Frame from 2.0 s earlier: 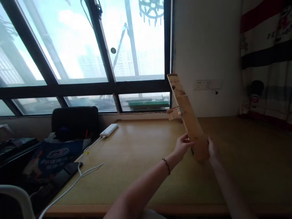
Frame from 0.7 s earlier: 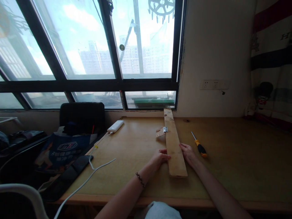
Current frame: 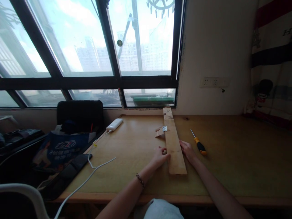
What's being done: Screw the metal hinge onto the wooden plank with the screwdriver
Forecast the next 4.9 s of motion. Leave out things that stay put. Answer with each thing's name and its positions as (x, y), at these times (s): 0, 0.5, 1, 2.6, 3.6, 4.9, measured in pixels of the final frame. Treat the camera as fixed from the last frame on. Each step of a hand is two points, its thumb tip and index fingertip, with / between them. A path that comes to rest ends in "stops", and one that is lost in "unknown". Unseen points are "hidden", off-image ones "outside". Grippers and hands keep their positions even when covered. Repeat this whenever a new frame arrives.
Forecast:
yellow and black screwdriver: (198, 143) (198, 143) (196, 141) (175, 115) (174, 115) (171, 115)
left hand: (170, 154)/(169, 151) (162, 143)/(163, 142) (162, 136)/(159, 125) (163, 135)/(164, 130) (163, 134)/(164, 129) (163, 132)/(164, 130)
right hand: (180, 141)/(176, 142) (186, 140)/(186, 138) (196, 146)/(200, 141) (174, 111)/(180, 109) (172, 113)/(179, 109) (168, 115)/(174, 111)

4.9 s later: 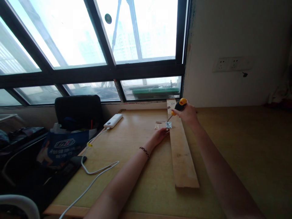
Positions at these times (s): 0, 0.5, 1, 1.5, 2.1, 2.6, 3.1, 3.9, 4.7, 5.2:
right hand: (173, 110)/(181, 104) (174, 111)/(179, 107) (177, 105)/(182, 105) (175, 108)/(180, 107) unknown

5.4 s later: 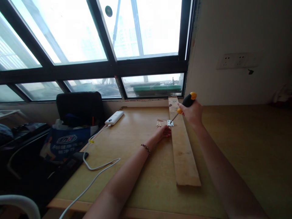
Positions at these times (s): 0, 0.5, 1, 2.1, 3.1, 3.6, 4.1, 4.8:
yellow and black screwdriver: (183, 107) (181, 108) (181, 108) (188, 105) (197, 138) (196, 138) (196, 138) (197, 135)
left hand: (169, 127)/(171, 130) (169, 126)/(171, 130) (168, 126)/(170, 127) (169, 127)/(168, 123) stops
right hand: (179, 103)/(186, 102) (176, 105)/(183, 103) (176, 106)/(182, 104) (184, 101)/(191, 101) (202, 138)/(194, 134) (202, 139)/(193, 135) (204, 140)/(193, 135) (180, 127)/(179, 126)

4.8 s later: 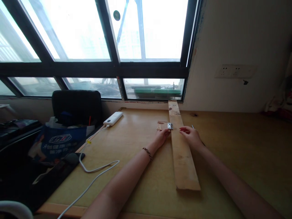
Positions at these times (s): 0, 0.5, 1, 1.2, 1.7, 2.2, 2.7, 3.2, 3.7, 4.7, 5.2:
right hand: (180, 131)/(179, 129) (169, 129)/(170, 128) (169, 128)/(170, 128) (168, 128)/(170, 128) (169, 127)/(170, 127) (169, 127)/(170, 127) (175, 121)/(176, 121) (170, 126)/(172, 125) (169, 125)/(170, 124) stops

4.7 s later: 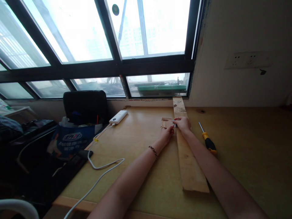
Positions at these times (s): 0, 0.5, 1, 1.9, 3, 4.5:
small wooden piece: (167, 122) (167, 122) (167, 123) (153, 123) (137, 127) (134, 131)
small metal screw: hidden hidden hidden hidden (163, 159) (175, 143)
left hand: (174, 126)/(173, 126) (174, 125)/(173, 125) (174, 126)/(173, 125) (156, 124)/(152, 123) (141, 129)/(140, 129) (175, 146)/(176, 143)
right hand: (173, 121)/(174, 120) (173, 121)/(174, 120) (172, 121)/(173, 120) (178, 115)/(178, 115) (163, 153)/(166, 156) (179, 143)/(176, 142)

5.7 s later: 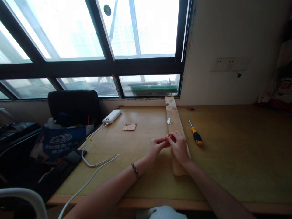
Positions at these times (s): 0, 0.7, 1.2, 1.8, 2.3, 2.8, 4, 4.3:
yellow and black screwdriver: (195, 133) (195, 133) (195, 133) (195, 133) (195, 133) (195, 133) (193, 118) (198, 96)
small metal screw: (167, 137) (166, 137) (150, 125) hidden hidden hidden hidden hidden
left hand: (169, 141)/(171, 140) (167, 140)/(168, 139) (149, 128)/(150, 127) (137, 126)/(137, 127) (136, 125)/(135, 126) (136, 125)/(135, 126) (161, 126)/(161, 127) (167, 120)/(168, 121)
right hand: (168, 137)/(167, 137) (168, 137)/(166, 134) (166, 137)/(167, 136) (165, 139)/(165, 141) (164, 139)/(164, 141) (166, 137)/(166, 140) (197, 120)/(195, 115) (195, 97)/(196, 94)

